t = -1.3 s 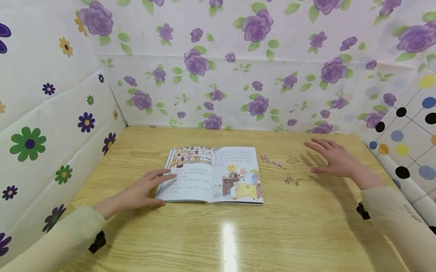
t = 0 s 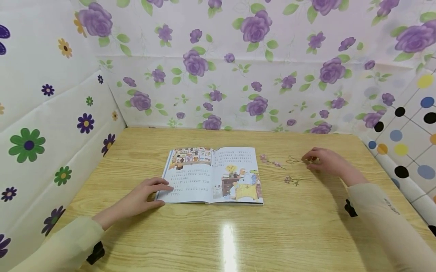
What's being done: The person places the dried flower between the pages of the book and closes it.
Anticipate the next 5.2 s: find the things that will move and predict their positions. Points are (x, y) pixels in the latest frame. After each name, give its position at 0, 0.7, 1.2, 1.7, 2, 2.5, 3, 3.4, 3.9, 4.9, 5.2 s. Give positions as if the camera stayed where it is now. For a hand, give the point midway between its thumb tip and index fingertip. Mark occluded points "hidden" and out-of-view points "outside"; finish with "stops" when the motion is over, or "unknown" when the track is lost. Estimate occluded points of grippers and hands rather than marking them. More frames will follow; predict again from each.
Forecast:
yellow dried flower sprig: (294, 160) (294, 161) (293, 162) (292, 156) (285, 152) (273, 149) (258, 150) (246, 154) (233, 158) (222, 166) (221, 166)
right hand: (300, 162) (301, 162) (301, 160) (300, 154) (292, 149) (280, 145) (267, 145) (254, 149) (242, 153) (230, 159) (229, 159)

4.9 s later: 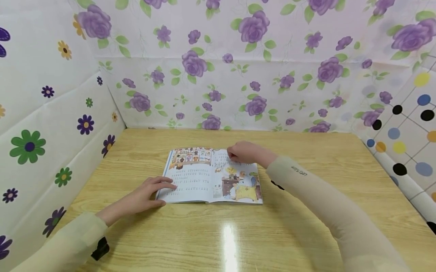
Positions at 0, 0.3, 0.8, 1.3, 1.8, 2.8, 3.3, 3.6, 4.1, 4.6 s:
right hand: (229, 159) (228, 158) (229, 158) (229, 158) (229, 159) (230, 162) (231, 163) (232, 162) (234, 170) (231, 186)

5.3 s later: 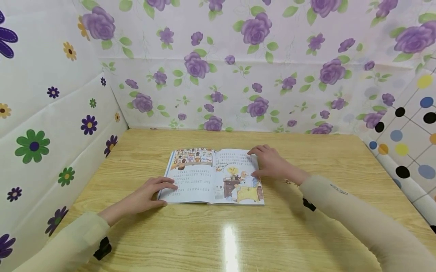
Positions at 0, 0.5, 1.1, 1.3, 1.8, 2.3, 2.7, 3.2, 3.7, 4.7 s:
right hand: (246, 163) (248, 158) (248, 159) (248, 159) (248, 159) (249, 158) (250, 157) (250, 151) (250, 149) (234, 131)

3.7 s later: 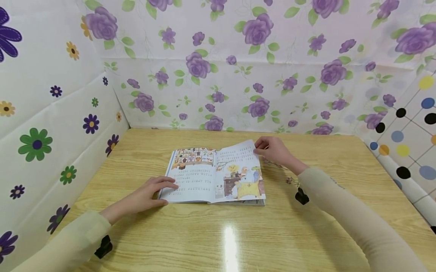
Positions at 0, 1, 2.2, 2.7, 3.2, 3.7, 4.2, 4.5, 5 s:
right hand: (250, 149) (235, 131) (183, 133) (176, 141) (175, 149) (175, 152) (176, 153) (179, 156) (180, 157)

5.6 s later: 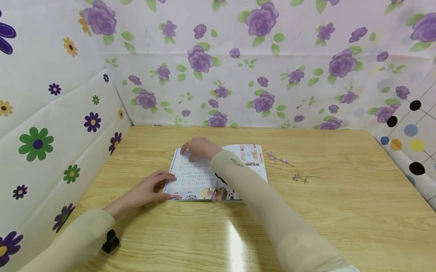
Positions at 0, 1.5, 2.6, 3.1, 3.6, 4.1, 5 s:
right hand: (184, 156) (244, 138) (288, 160) (289, 165) (290, 164) (289, 164) (288, 157)

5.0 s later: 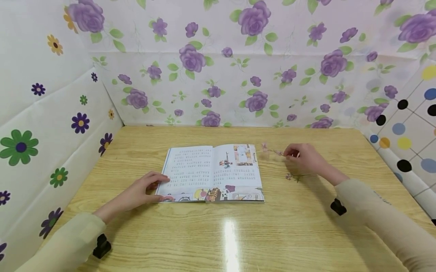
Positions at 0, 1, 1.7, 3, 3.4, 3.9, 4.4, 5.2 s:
pink dried flower sprig: (272, 150) (243, 154) (224, 159) stops
right hand: (281, 156) (255, 148) (235, 151) (236, 158) (236, 159) (238, 160) (241, 154) (244, 151)

